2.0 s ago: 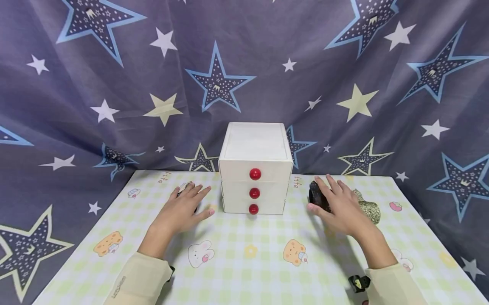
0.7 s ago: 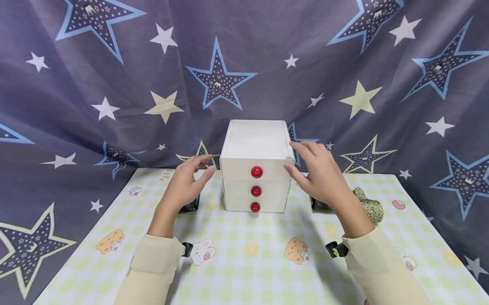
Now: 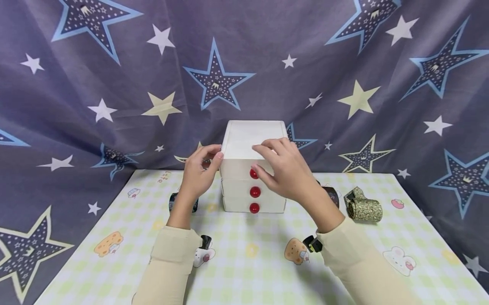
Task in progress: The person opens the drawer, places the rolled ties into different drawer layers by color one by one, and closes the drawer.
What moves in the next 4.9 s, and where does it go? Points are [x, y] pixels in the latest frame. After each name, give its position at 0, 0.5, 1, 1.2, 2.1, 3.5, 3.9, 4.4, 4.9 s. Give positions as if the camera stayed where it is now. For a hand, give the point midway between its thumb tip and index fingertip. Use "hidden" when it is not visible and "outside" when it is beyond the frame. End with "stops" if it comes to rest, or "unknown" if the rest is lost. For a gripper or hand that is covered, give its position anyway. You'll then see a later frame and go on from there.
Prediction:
right hand: [248, 157] [238, 167] [240, 173] [241, 174] [242, 175] [244, 177] [245, 178] [245, 180] [245, 183]

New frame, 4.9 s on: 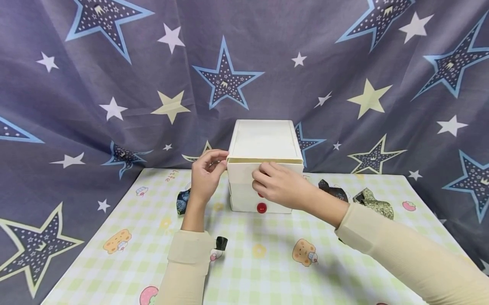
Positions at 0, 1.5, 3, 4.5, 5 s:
white top drawer with red knob: [261, 173] [262, 177] [264, 184] [264, 192] [265, 194]
right hand: [253, 182] [253, 189] [253, 199] [253, 211] [253, 215]

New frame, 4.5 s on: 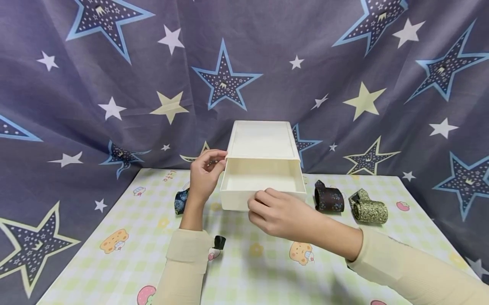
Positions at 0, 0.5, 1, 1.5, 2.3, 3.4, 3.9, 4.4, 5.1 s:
olive-gold patterned rolled tie: [369, 209] [369, 209] [369, 209] [369, 209] [369, 209] [369, 209] [369, 209] [369, 209] [359, 207]
right hand: [251, 210] [251, 214] [250, 217] [249, 220] [247, 226] [292, 180] [333, 169] [351, 184] [353, 204]

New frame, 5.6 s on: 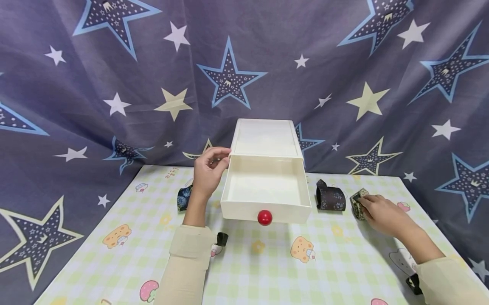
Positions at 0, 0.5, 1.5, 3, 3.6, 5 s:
olive-gold patterned rolled tie: [361, 206] [362, 206] [367, 204] [373, 162] [360, 149] [303, 135]
right hand: [351, 203] [353, 209] [355, 203] [358, 160] [347, 146] [290, 129]

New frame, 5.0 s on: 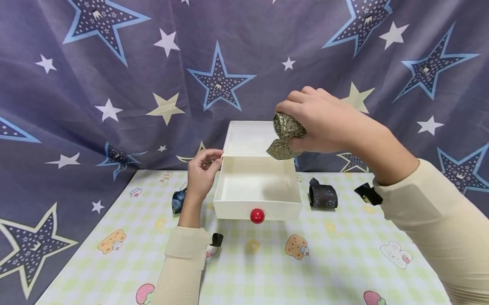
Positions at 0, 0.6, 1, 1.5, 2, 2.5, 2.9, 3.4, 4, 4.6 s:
olive-gold patterned rolled tie: [288, 134] [262, 154] [255, 163] [249, 175] [245, 181] [245, 183] [246, 185] [246, 180] stops
right hand: [277, 129] [256, 151] [251, 162] [244, 177] [239, 183] [236, 181] [235, 183] [239, 180] [239, 180] [240, 199]

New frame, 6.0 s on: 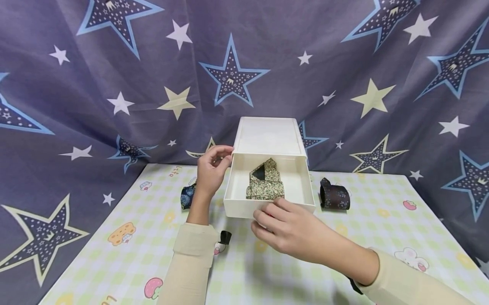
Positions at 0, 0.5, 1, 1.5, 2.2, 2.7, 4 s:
white top drawer with red knob: [268, 202] [268, 202] [268, 197] [268, 197] [270, 192] [269, 187] [268, 178]
right hand: [253, 223] [257, 220] [257, 216] [257, 215] [258, 208] [258, 204] [257, 193]

